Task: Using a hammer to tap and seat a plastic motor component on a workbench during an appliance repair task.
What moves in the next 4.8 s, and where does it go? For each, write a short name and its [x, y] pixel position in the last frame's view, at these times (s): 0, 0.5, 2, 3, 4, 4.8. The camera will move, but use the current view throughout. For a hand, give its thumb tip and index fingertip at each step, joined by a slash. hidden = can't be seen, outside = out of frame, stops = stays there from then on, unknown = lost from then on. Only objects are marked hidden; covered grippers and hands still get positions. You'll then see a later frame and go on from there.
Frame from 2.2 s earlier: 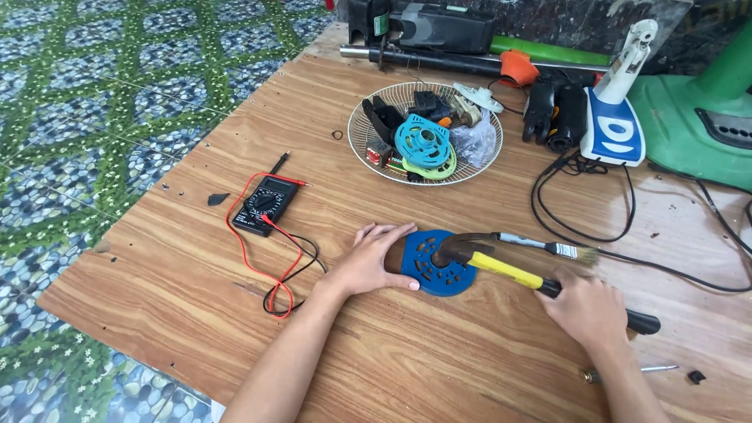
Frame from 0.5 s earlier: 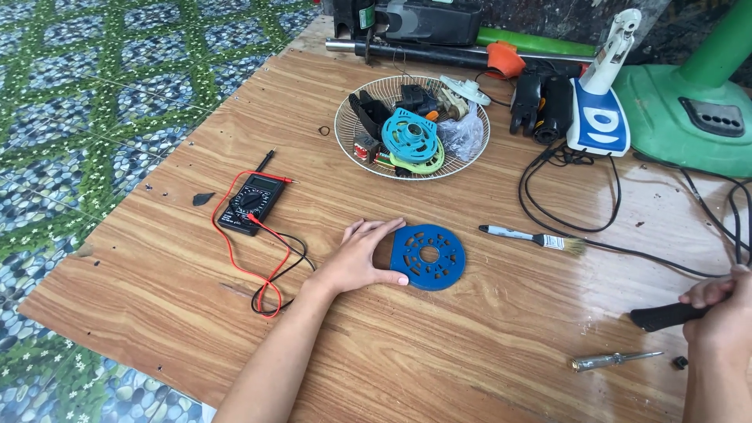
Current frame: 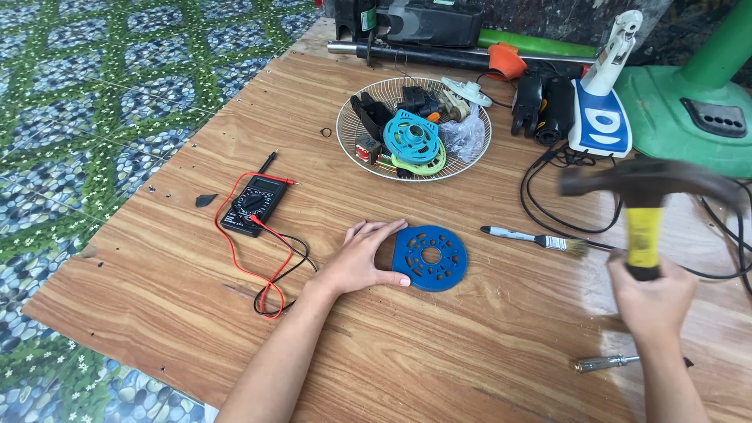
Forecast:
claw hammer with yellow and black handle: [643, 241] [517, 271] outside [657, 246] [517, 272] [524, 267]
right hand: [612, 259]/[620, 282] [525, 285]/[543, 279] [724, 269]/[730, 283] [625, 255]/[636, 289] [527, 287]/[549, 283] [530, 284]/[550, 283]

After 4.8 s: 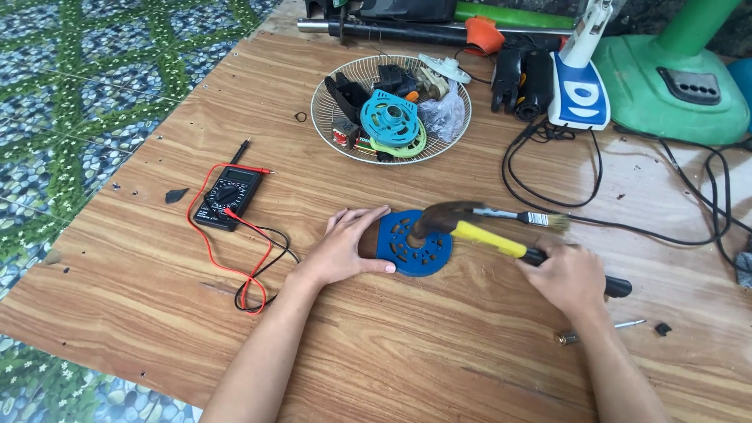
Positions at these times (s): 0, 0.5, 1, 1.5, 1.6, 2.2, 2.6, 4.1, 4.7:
claw hammer with yellow and black handle: [508, 246] [710, 232] [675, 288] [648, 287] [635, 290] [498, 251] [502, 251] [669, 293] [681, 290]
right hand: [514, 262]/[533, 260] [667, 223]/[698, 241] [737, 245]/[725, 267] [697, 233]/[687, 258] [677, 230]/[658, 265] [508, 264]/[535, 260] [510, 266]/[533, 260] [724, 247]/[704, 278] [721, 247]/[716, 271]

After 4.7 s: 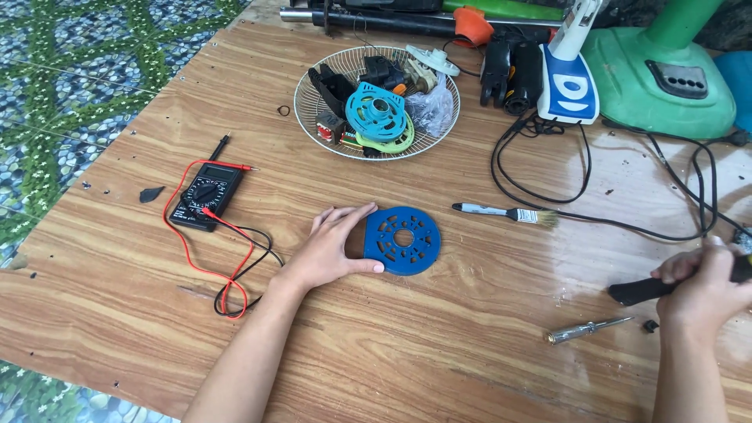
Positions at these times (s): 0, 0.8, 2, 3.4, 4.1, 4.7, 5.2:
claw hammer with yellow and black handle: [670, 286] [508, 244] [741, 256] [485, 246] [565, 220] [665, 277] [705, 230]
right hand: [710, 243]/[705, 266] [514, 262]/[531, 257] [695, 235]/[713, 254] [494, 258]/[518, 256] [557, 239]/[564, 244] [694, 237]/[691, 269] [644, 225]/[650, 242]

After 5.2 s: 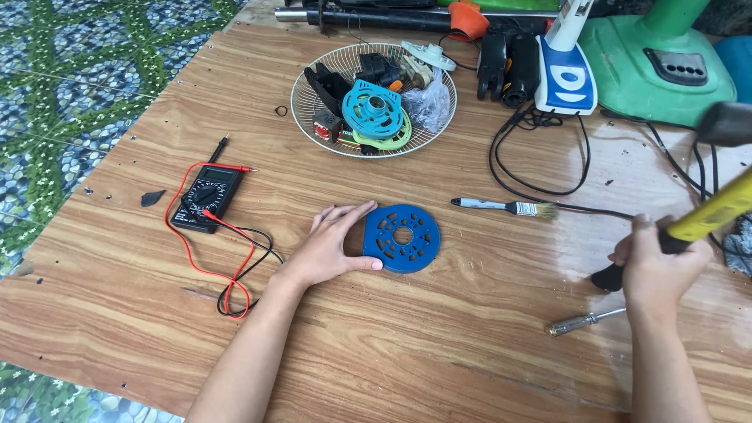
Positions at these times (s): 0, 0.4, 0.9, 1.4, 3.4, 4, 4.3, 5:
claw hammer with yellow and black handle: [705, 219] [538, 218] [488, 245] [487, 248] [686, 244] [586, 268] [593, 266] [585, 270]
dark blue perforated round motor cover: [402, 237] [401, 238] [401, 237] [400, 238] [391, 224] [342, 182] [357, 211] [348, 218]
left hand: [381, 269]/[376, 205] [381, 269]/[374, 203] [379, 269]/[371, 203] [379, 269]/[371, 204] [392, 268]/[375, 194] [311, 194]/[353, 174] [375, 255]/[332, 170] [368, 263]/[368, 221]
right hand: [643, 215]/[650, 232] [535, 238]/[544, 236] [500, 257]/[521, 252] [501, 257]/[523, 255] [637, 297]/[625, 296] [555, 319]/[542, 324] [560, 315]/[549, 324] [555, 317]/[541, 321]

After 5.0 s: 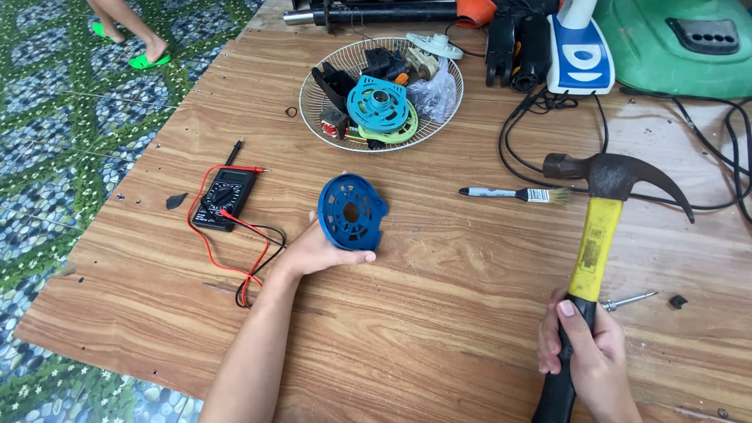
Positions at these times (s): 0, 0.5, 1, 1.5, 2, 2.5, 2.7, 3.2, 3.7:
claw hammer with yellow and black handle: [592, 255] [582, 256] [492, 288] [501, 308] [488, 300] [508, 295] [514, 298] [558, 288] [520, 288]
dark blue perforated round motor cover: [351, 213] [359, 217] [410, 249] [415, 251] [415, 254] [429, 251] [428, 250] [424, 248] [420, 248]
left hand: [371, 255]/[371, 215] [351, 210]/[348, 200] [401, 238]/[405, 222] [407, 248]/[388, 248] [412, 252]/[387, 254] [417, 255]/[389, 257] [415, 251]/[388, 253] [412, 248]/[385, 249] [410, 248]/[386, 250]
right hand: [561, 304]/[547, 310] [553, 304]/[544, 316] [497, 340]/[491, 349] [500, 360]/[498, 364] [500, 356]/[500, 350] [514, 349]/[509, 350] [515, 355]/[516, 360] [538, 354]/[534, 357] [516, 347]/[515, 358]

